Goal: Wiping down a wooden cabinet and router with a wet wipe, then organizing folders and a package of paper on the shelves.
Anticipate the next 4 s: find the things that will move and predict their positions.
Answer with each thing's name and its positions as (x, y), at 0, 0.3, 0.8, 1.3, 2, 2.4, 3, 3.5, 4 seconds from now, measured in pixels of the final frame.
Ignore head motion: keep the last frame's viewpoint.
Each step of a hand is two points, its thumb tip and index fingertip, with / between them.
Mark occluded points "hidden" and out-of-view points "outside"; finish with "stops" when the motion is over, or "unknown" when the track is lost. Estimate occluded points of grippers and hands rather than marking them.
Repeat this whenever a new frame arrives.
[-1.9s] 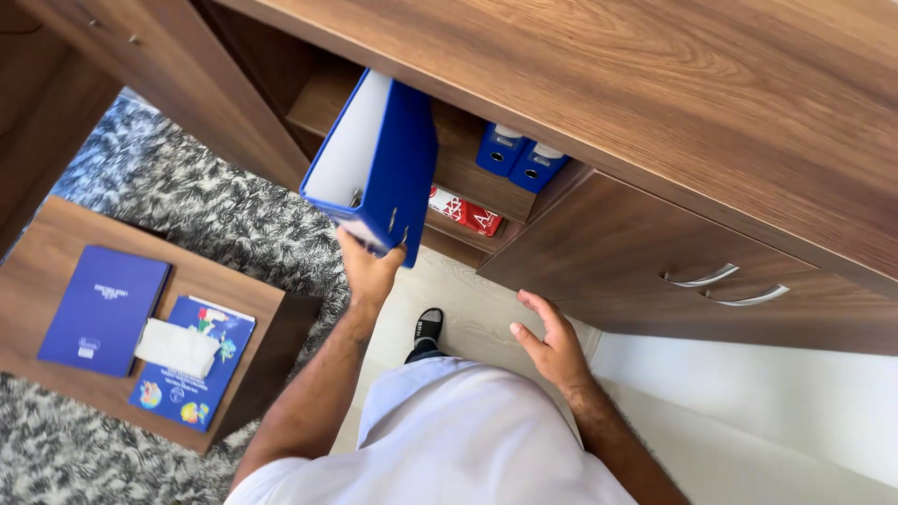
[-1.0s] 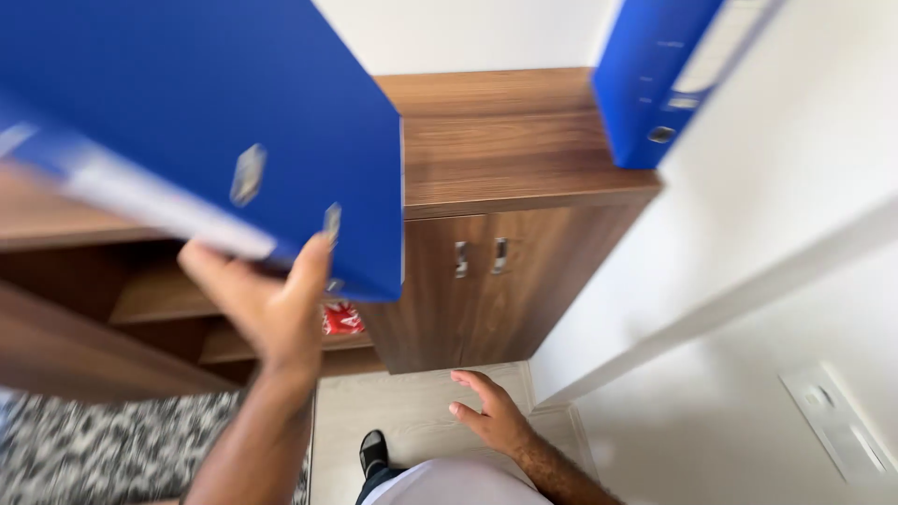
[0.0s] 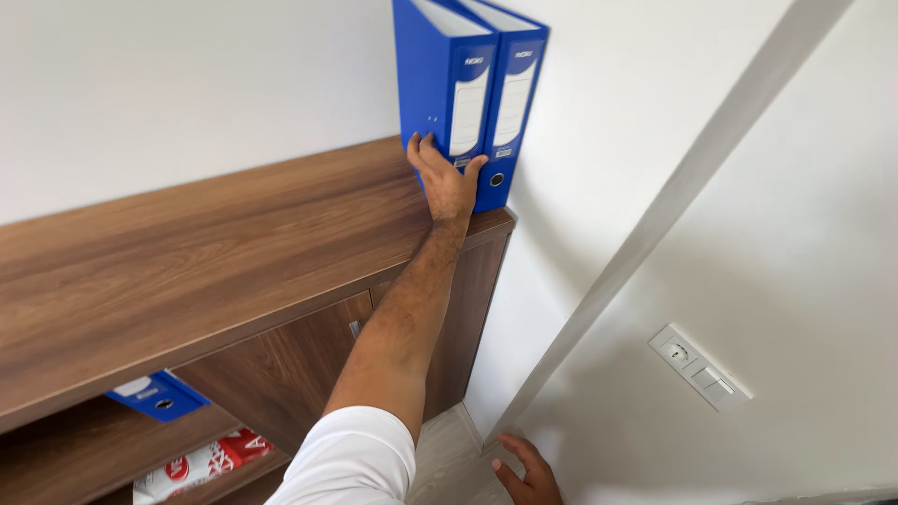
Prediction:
blue lever arch binder: (448, 98) (464, 149) stops
blue lever arch binder: (158, 391) (158, 391) (158, 391) (179, 402) (95, 466) outside (231, 269) (427, 130) (429, 154)
left hand: (485, 161)/(424, 138) (468, 221)/(410, 180) (211, 413)/(137, 423) (161, 382)/(139, 373) (135, 484)/outside outside (278, 318)/(139, 309) (456, 162)/(396, 153) (424, 256)/(382, 204)
right hand: (496, 461)/(500, 436) (472, 443)/(475, 414) (346, 458)/(338, 423) (271, 459)/(270, 423) (287, 496)/(277, 454) outside/(335, 475) (423, 487)/(414, 442) (475, 475)/(476, 433) (444, 460)/(442, 417)

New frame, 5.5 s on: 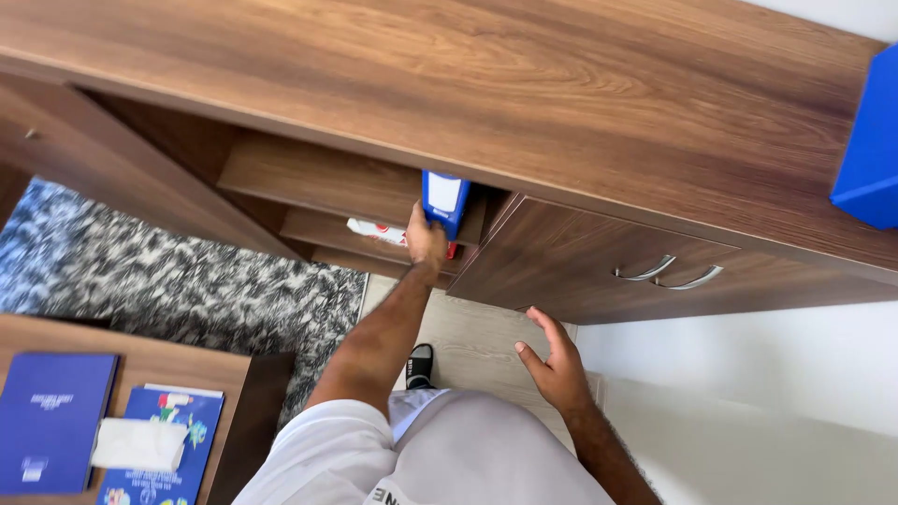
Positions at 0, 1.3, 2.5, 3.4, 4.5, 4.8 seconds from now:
blue lever arch binder: (445, 201) (605, 178) outside hidden hidden hidden
white wet wipe: (139, 445) (139, 445) (139, 445) (139, 445) (121, 451) (135, 441)
left hand: (434, 223)/(421, 199) (552, 298)/(553, 258) (837, 219)/(828, 121) (482, 402)/(486, 384) (191, 446)/(183, 469) (192, 449)/(192, 464)
right hand: (517, 346)/(531, 312) (575, 439)/(581, 394) (628, 445)/(645, 412) (483, 429)/(469, 416) (334, 389)/(330, 372) (323, 386)/(320, 374)

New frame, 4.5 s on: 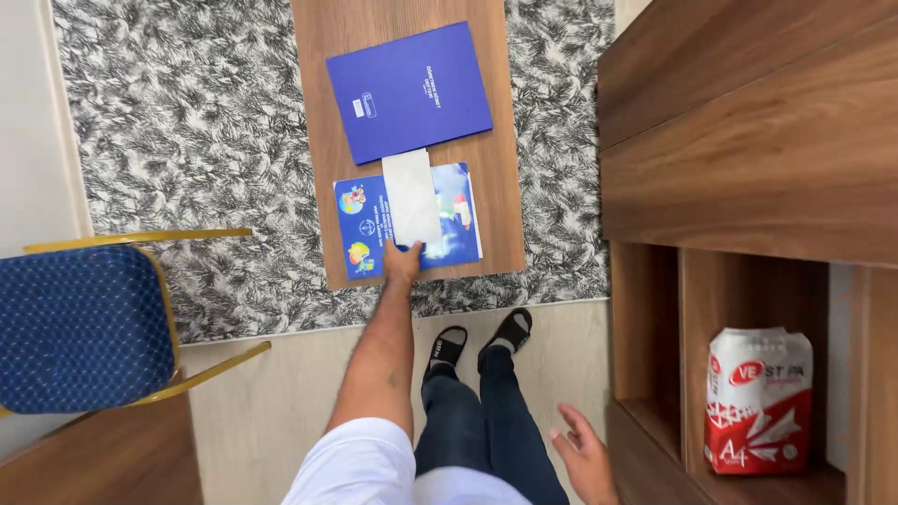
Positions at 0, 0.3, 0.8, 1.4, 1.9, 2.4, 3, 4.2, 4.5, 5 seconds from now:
white wet wipe: (411, 198) (415, 193) (426, 301) outside (681, 402) outside outside outside outside outside
left hand: (420, 243)/(392, 238) (409, 234)/(394, 237) (422, 314)/(414, 309) (450, 476)/(465, 438) (317, 375)/(316, 365) (295, 372)/(289, 359) (306, 387)/(304, 371) (311, 386)/(309, 369) (312, 388)/(316, 370) (283, 398)/(285, 380)
right hand: (555, 427)/(563, 401) (551, 407)/(553, 384) (515, 377)/(517, 351) (527, 400)/(521, 384) (678, 392)/(676, 353) (686, 475)/(681, 432) (662, 502)/(654, 465) (663, 504)/(654, 466) (659, 499)/(651, 462) outside/(749, 489)

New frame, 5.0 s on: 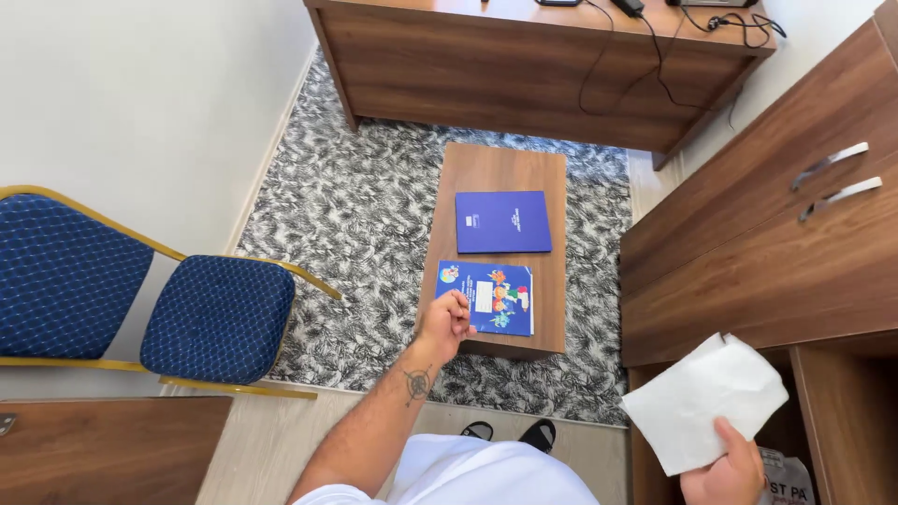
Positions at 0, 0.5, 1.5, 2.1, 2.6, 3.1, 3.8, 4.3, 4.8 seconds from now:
white wet wipe: (704, 400) (688, 404) (686, 408) (683, 402) (730, 425) outside outside outside (842, 408)
left hand: (459, 308)/(462, 299) (462, 304)/(465, 296) (466, 303)/(469, 295) (464, 304)/(468, 295) (499, 317)/(503, 309) (629, 314)/(639, 346) (658, 321)/(663, 340) (643, 289)/(647, 308) (621, 272)/(631, 293)
right hand: (718, 416)/(719, 386) (714, 416)/(717, 393) (713, 421)/(713, 406) (708, 413)/(709, 394) (727, 440)/(742, 426) outside outside outside (807, 387)/(838, 386)

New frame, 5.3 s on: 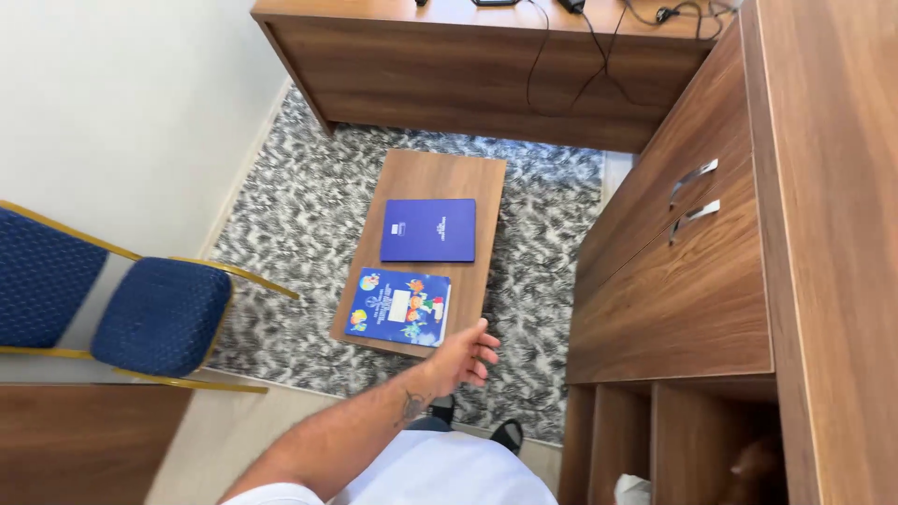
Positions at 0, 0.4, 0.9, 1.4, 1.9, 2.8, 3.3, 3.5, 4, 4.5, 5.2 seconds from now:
white wet wipe: outside outside outside outside outside (650, 467) (565, 436) (486, 387) (464, 373) (473, 380) (462, 396)
left hand: (479, 321)/(493, 345) (499, 341)/(511, 368) (472, 350)/(482, 377) (524, 400)/(528, 433) (512, 388)/(514, 415) (493, 373)/(499, 395) (420, 356)/(431, 373) (386, 378)/(401, 376) (290, 341)/(286, 332) (257, 326)/(246, 329) (299, 319)/(287, 318)
right hand: (720, 448)/(754, 445) outside outside outside outside (615, 458)/(628, 447) (571, 425)/(571, 423) (507, 379)/(499, 374) (486, 361)/(479, 348) (497, 367)/(491, 354) (487, 385)/(484, 372)

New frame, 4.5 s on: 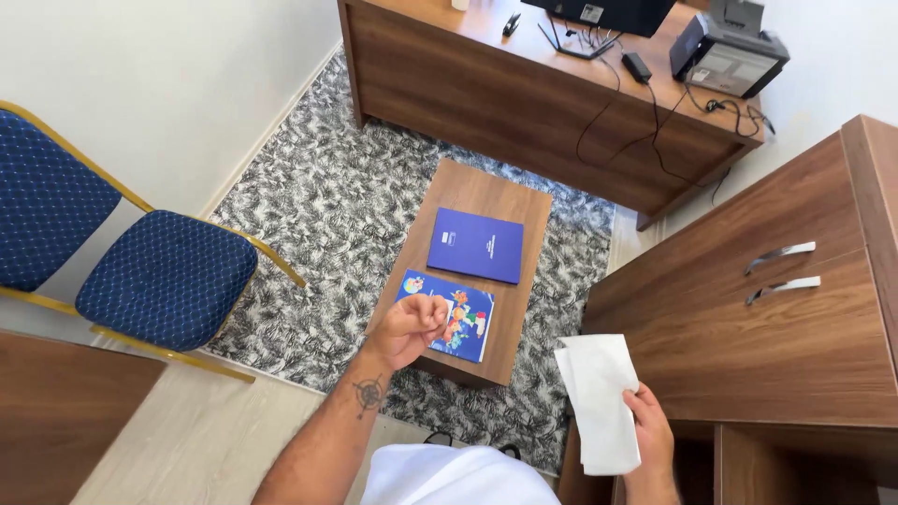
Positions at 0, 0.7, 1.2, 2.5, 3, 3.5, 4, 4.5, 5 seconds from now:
white wet wipe: (600, 401) (586, 416) (583, 424) (586, 428) (586, 432) (590, 434) (587, 436) (591, 438) (590, 452)
left hand: (432, 316)/(424, 317) (435, 315)/(428, 312) (432, 307)/(426, 304) (436, 301)/(431, 296) (445, 308)/(443, 300) (443, 318)/(449, 306) (439, 310)/(447, 302) (422, 288)/(447, 301) (463, 324)/(469, 326)
right hand: (631, 393)/(621, 379) (617, 408)/(610, 395) (614, 418)/(606, 404) (620, 430)/(613, 413) (620, 429)/(613, 416) (622, 430)/(615, 417) (622, 431)/(615, 418) (625, 434)/(617, 422) (627, 454)/(623, 440)

